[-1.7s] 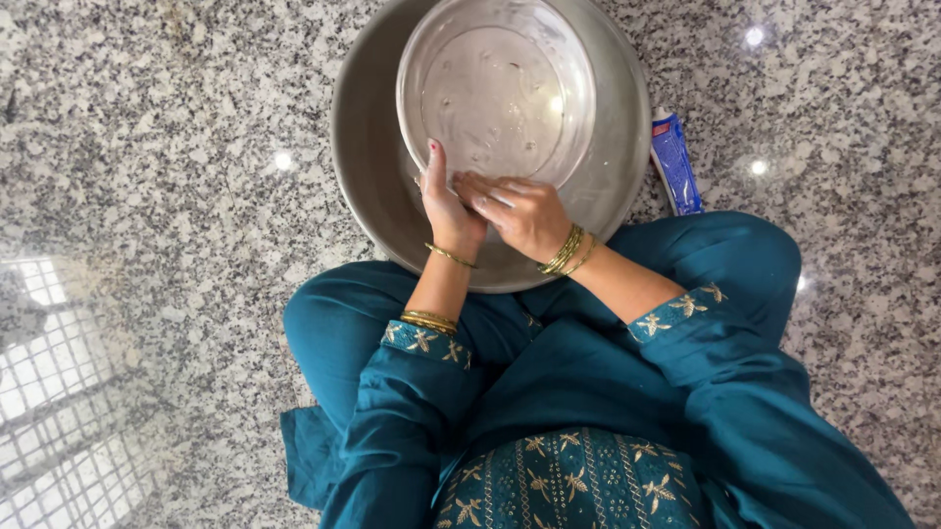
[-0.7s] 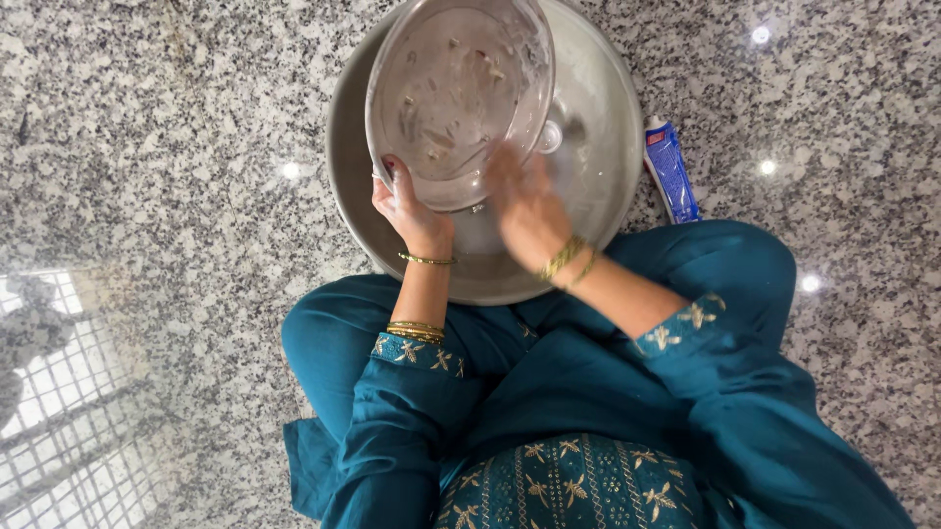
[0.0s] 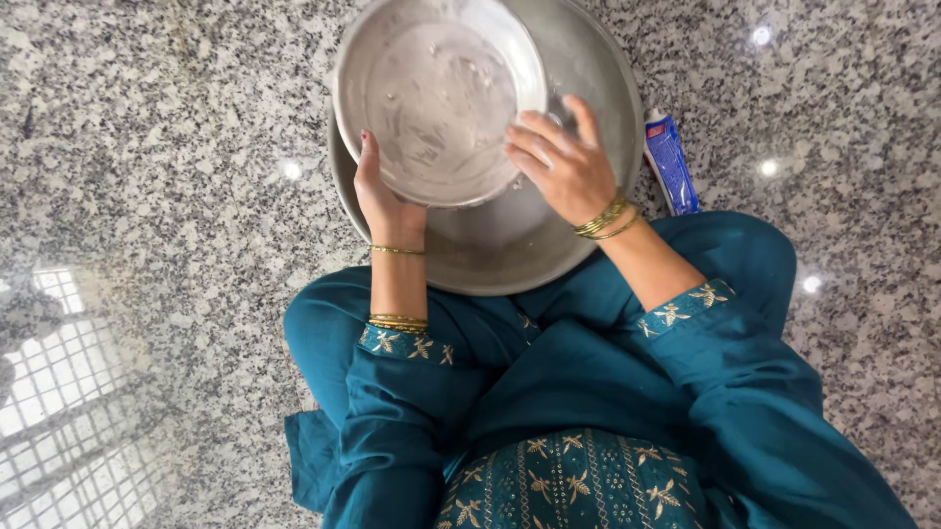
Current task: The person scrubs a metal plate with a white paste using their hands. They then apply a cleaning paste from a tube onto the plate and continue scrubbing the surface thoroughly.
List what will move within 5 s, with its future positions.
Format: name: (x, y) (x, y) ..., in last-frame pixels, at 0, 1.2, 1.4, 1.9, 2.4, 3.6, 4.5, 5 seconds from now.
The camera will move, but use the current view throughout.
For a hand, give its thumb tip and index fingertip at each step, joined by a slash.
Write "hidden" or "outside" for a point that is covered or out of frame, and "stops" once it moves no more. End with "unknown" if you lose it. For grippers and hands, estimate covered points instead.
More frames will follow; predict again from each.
round silver metal plate: (440, 97) (442, 98) (440, 94) (450, 93) (487, 105) (536, 130) (540, 145) (505, 124)
left hand: (369, 136)/(388, 114) (370, 154)/(375, 129) (371, 154)/(373, 133) (378, 151)/(384, 140) (402, 150)/(424, 136) (448, 151)/(457, 168) (465, 162)/(475, 158) (429, 154)/(437, 167)
right hand: (521, 167)/(511, 158) (510, 180)/(503, 141) (500, 215)/(462, 188) (517, 194)/(492, 165) (467, 199)/(480, 107) (467, 186)/(484, 98) (487, 165)/(480, 132) (514, 164)/(530, 85)

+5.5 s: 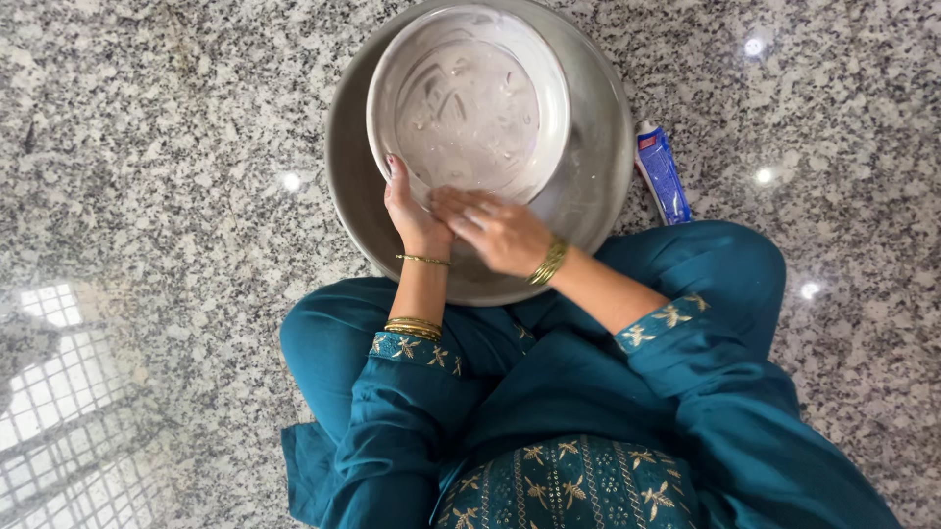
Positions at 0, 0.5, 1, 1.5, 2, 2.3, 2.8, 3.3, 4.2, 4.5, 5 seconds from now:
round silver metal plate: (469, 109) (455, 109) (471, 93) (459, 100) (459, 102) (455, 107) (465, 107) (452, 103) (448, 101) (444, 100) (454, 101)
left hand: (388, 159)/(409, 148) (388, 164)/(396, 154) (434, 163)/(456, 162) (387, 167)/(394, 145) (393, 168)/(401, 154) (391, 169)/(397, 155) (395, 163)/(402, 149) (437, 172)/(443, 158) (388, 167)/(388, 151) (384, 168)/(382, 152) (406, 153)/(423, 137)
right hand: (453, 243)/(438, 207) (489, 227)/(454, 207) (470, 211)/(454, 196) (479, 219)/(452, 194) (528, 187)/(514, 159) (517, 197)/(503, 175) (492, 220)/(460, 194) (490, 200)/(479, 197) (518, 200)/(487, 164) (523, 184)/(507, 144) (490, 192)/(471, 182)

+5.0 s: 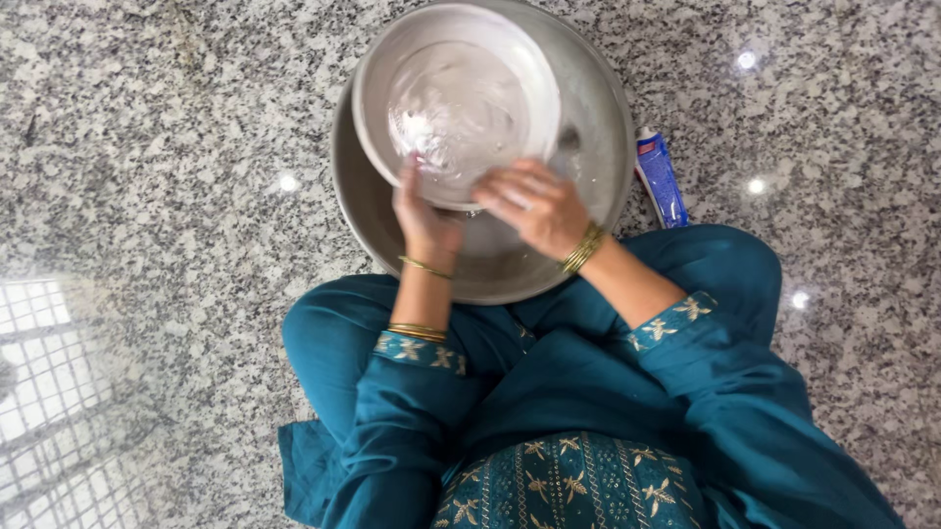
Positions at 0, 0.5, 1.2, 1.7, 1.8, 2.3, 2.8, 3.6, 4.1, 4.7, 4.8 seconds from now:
round silver metal plate: (456, 107) (476, 112) (463, 117) (483, 130) (487, 129) (514, 142) (520, 145) (506, 138) (536, 156) (460, 117) (465, 115)
left hand: (408, 158)/(425, 143) (402, 165)/(411, 153) (400, 168)/(391, 149) (418, 171)/(412, 149) (414, 166)/(412, 145) (435, 168)/(441, 160) (442, 167)/(447, 154) (429, 168)/(437, 156) (461, 174)/(458, 145) (391, 168)/(392, 149) (397, 171)/(395, 152)
right hand: (491, 197)/(472, 187) (477, 237)/(442, 205) (500, 191)/(515, 134) (523, 148)/(527, 145) (523, 152)/(532, 150) (480, 206)/(502, 118) (473, 252)/(477, 176) (505, 200)/(500, 142) (472, 242)/(468, 181) (491, 226)/(497, 151) (492, 209)/(507, 132)

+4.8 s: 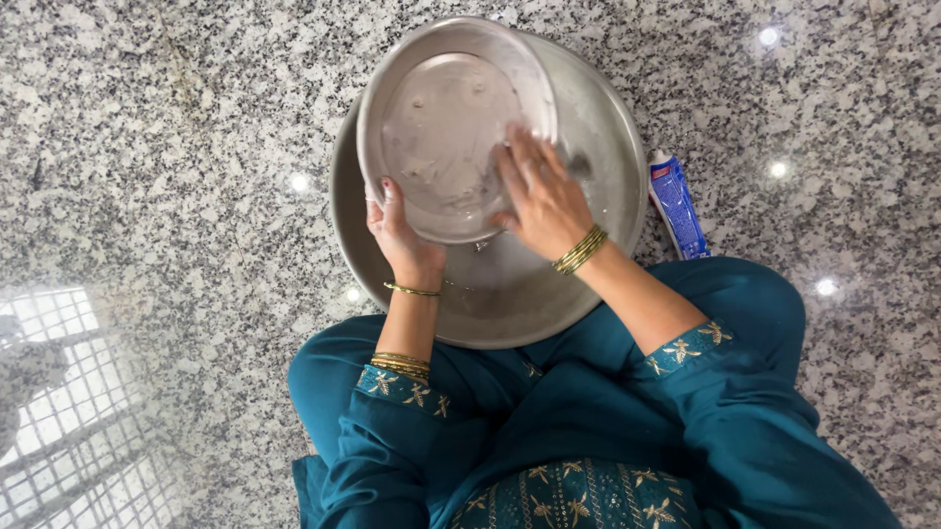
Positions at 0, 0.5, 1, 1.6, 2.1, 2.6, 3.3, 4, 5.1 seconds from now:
round silver metal plate: (457, 129) (495, 144) (482, 144) (515, 158) (492, 144) (525, 152) (500, 144) (482, 140) (450, 118)
left hand: (391, 188)/(390, 168) (418, 183)/(424, 174) (412, 182)/(414, 169) (438, 178)/(445, 165) (414, 174)/(421, 157) (446, 179)/(445, 152) (416, 177)/(425, 160) (411, 180)/(415, 165) (379, 175)/(382, 154)
right hand: (489, 221)/(501, 144) (473, 230)/(489, 155) (487, 232)/(499, 156) (464, 273)/(453, 209) (456, 292)/(451, 214) (469, 242)/(473, 216) (469, 249)/(459, 213) (495, 212)/(480, 182) (464, 267)/(468, 213)

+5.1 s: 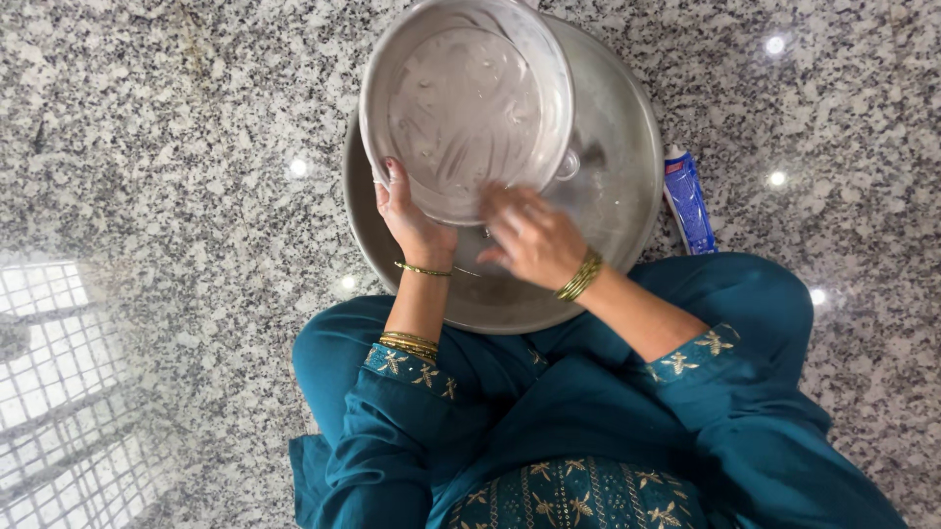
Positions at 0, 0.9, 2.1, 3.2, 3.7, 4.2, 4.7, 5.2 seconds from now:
round silver metal plate: (468, 109) (499, 118) (496, 115) (498, 123) (478, 114) (465, 97) (482, 103) (485, 100)
left hand: (393, 163)/(396, 142) (413, 156)/(419, 143) (413, 160)/(427, 143) (434, 166)/(442, 160) (409, 165)/(422, 149) (393, 143)/(398, 139) (414, 149)/(416, 147) (401, 148)/(409, 138)
right hand: (473, 260)/(480, 206) (488, 240)/(451, 215) (527, 199)/(503, 156) (500, 182)/(514, 183) (502, 219)/(490, 193) (534, 193)/(513, 157) (516, 225)/(469, 196) (562, 173)/(539, 152)

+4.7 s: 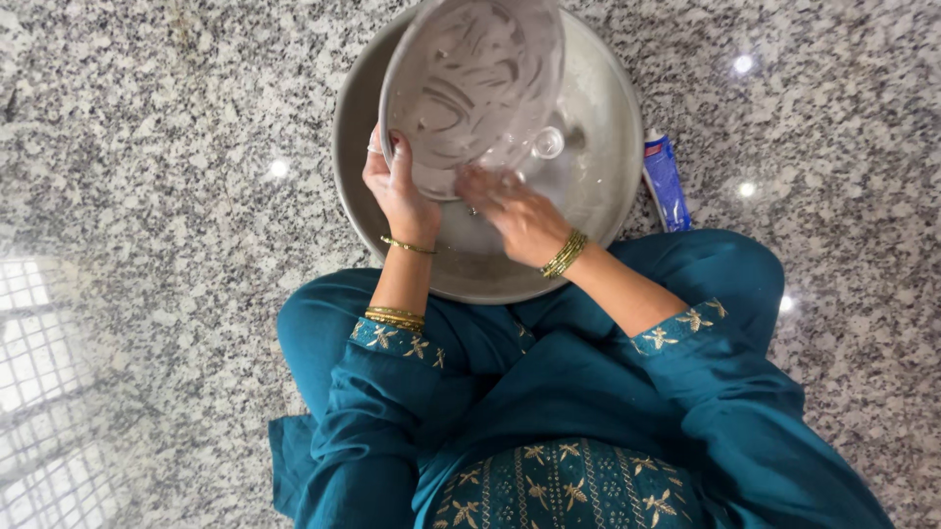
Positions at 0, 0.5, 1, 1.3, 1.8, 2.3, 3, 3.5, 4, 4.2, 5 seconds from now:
round silver metal plate: (472, 88) (476, 84) (453, 96) (495, 100) (478, 92) (467, 92) (473, 90) (464, 91) (476, 91) (465, 84) (457, 87)
left hand: (402, 132)/(404, 131) (389, 130)/(397, 120) (365, 126)/(381, 101) (416, 156)/(437, 141) (392, 140)/(402, 157) (397, 137)/(401, 146) (446, 142)/(434, 117) (408, 151)/(399, 137) (409, 139)/(402, 122) (396, 134)/(397, 132) (402, 132)/(415, 113)
right hand: (503, 214)/(457, 182) (551, 161)/(529, 139) (520, 185)/(511, 175) (480, 216)/(465, 200) (498, 221)/(464, 196) (516, 214)/(484, 179) (528, 177)/(508, 165) (543, 163)/(529, 128) (527, 171)/(514, 123) (487, 217)/(461, 180) (522, 171)/(511, 161)

